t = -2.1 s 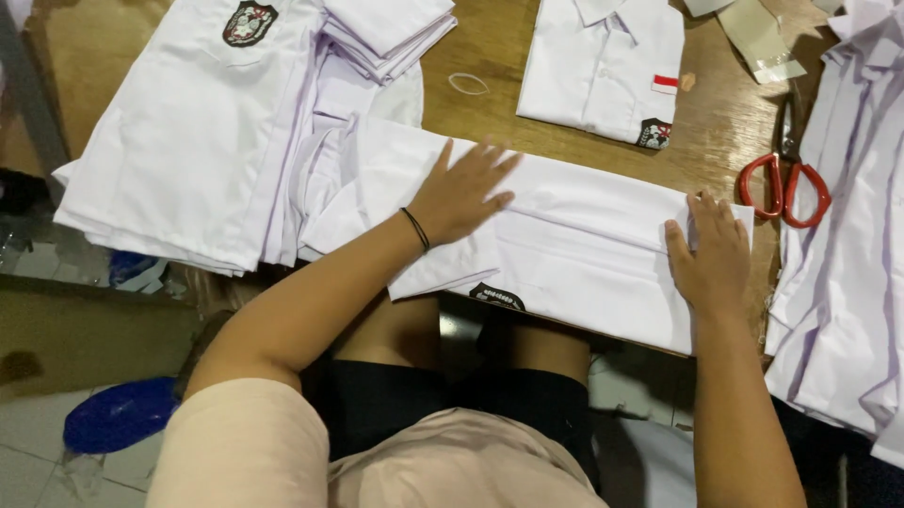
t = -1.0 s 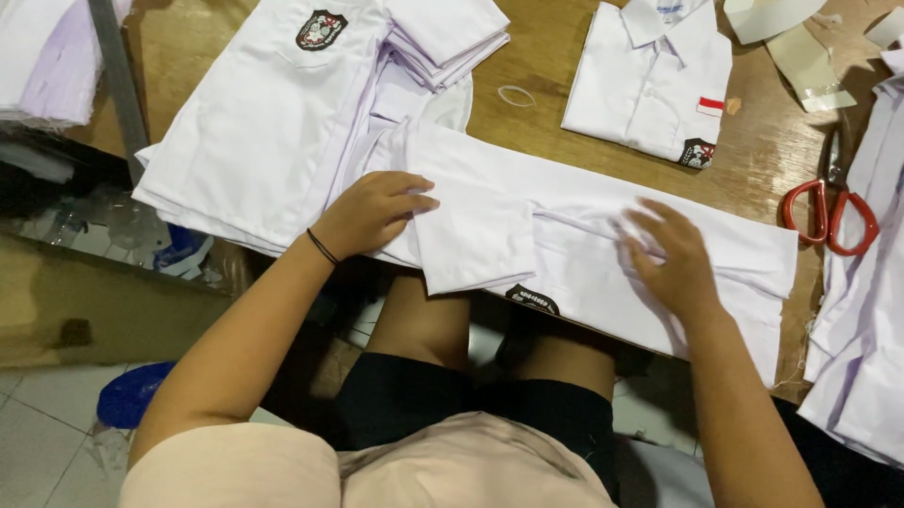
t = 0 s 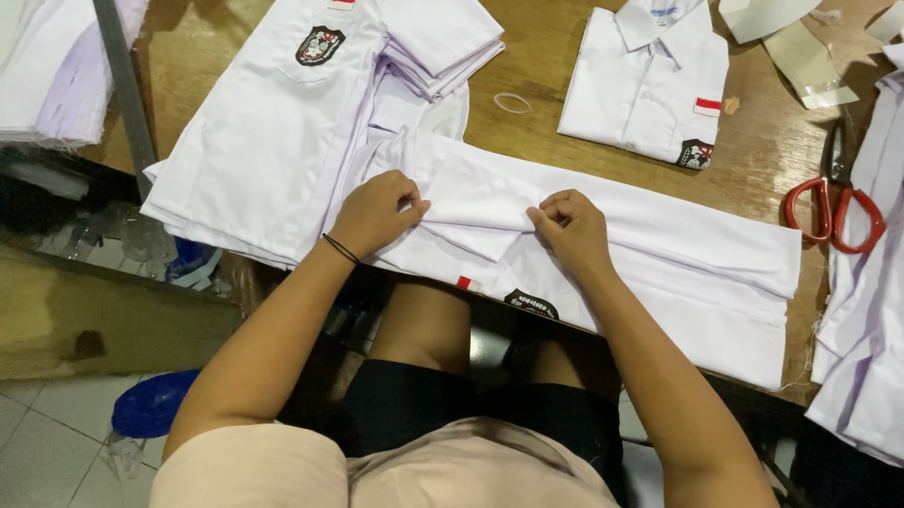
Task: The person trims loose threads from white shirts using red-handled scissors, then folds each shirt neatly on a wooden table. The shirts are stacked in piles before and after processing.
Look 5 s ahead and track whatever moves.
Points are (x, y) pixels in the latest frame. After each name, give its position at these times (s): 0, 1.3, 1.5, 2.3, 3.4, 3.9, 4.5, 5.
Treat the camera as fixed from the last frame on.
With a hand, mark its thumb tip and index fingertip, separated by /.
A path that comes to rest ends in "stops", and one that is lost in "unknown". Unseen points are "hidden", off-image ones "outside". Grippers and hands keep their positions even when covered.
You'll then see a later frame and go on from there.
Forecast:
white uniform shirt: (593, 254) (584, 254) (578, 252) (570, 251) (571, 244) stops
left hand: (424, 206)/(413, 213) (496, 207)/(502, 165) (482, 197)/(484, 164) (478, 191)/(468, 155) (475, 193)/(466, 159) (476, 194)/(467, 160) (513, 198)/(515, 147) (710, 309)/(718, 272)
right hand: (531, 211)/(539, 225) (493, 188)/(506, 158) (485, 191)/(493, 166) (716, 248)/(734, 219) (786, 274)/(785, 306) (795, 270)/(823, 272) (799, 264)/(831, 257) (800, 271)/(831, 257)

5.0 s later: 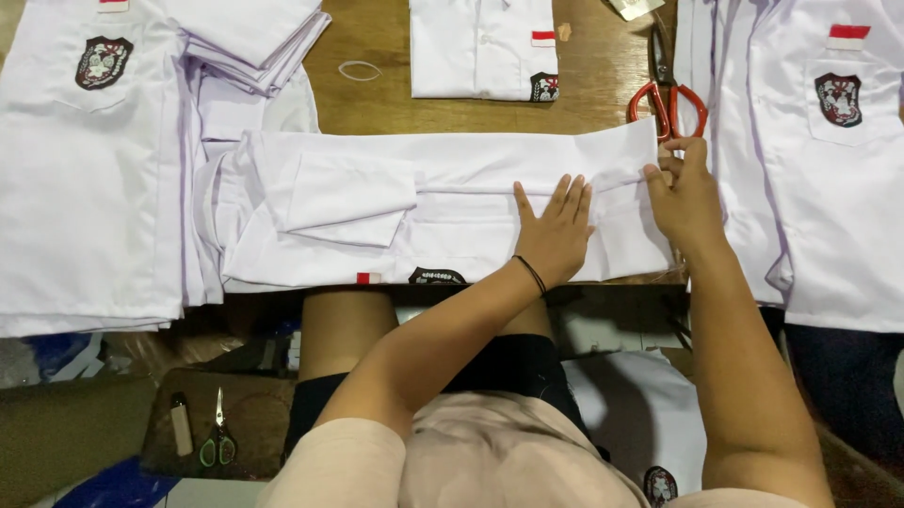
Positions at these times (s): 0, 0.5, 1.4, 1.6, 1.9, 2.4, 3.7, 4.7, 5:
white uniform shirt: (452, 206) (423, 207) (415, 209) (413, 208) (412, 207) (409, 207) (404, 208) stops
left hand: (591, 225)/(590, 190) (559, 156)/(561, 151) (560, 130)/(567, 124) (547, 158)/(552, 137) (547, 165)/(555, 148) (540, 194)/(543, 186) (534, 202)/(538, 202) (560, 265)/(560, 254) (551, 258)/(554, 249)
right hand: (650, 169)/(670, 149) (584, 178)/(605, 148) (534, 274)/(542, 237) (535, 284)/(540, 240) (555, 267)/(553, 236) (569, 210)/(569, 194) (534, 209)/(557, 173) (515, 169)/(523, 135) (606, 145)/(586, 113)

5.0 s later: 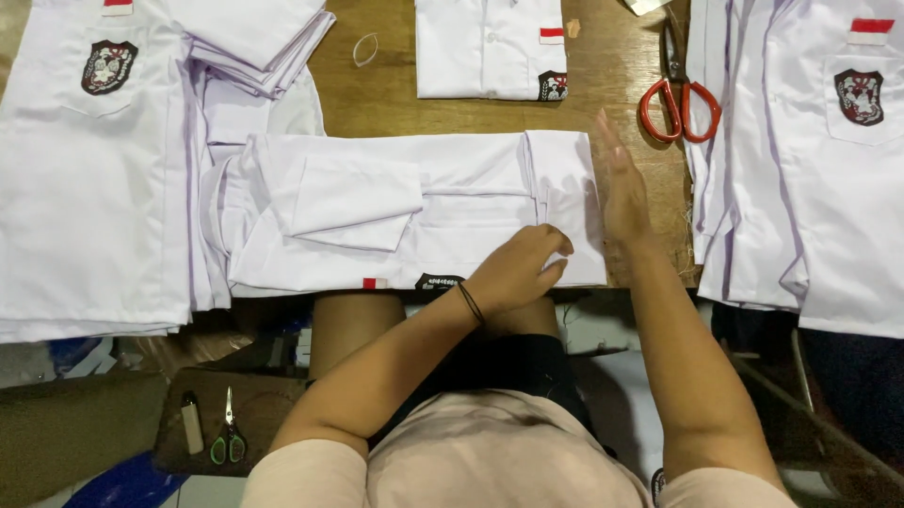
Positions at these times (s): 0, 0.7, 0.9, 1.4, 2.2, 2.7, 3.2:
white uniform shirt: (407, 210) (410, 210) (410, 210) (411, 212) (336, 202) (353, 192) (338, 194)
left hand: (562, 262)/(565, 254) (548, 209)/(555, 182) (546, 212)/(555, 183) (557, 240)/(571, 204) (363, 153)/(371, 144) (293, 184)/(301, 171) (285, 181)/(290, 167)
right hand: (620, 149)/(599, 115) (519, 262)/(551, 205) (546, 276)/(549, 238) (574, 233)/(594, 214) (358, 235)/(358, 157) (351, 291)/(368, 228) (427, 268)/(415, 241)

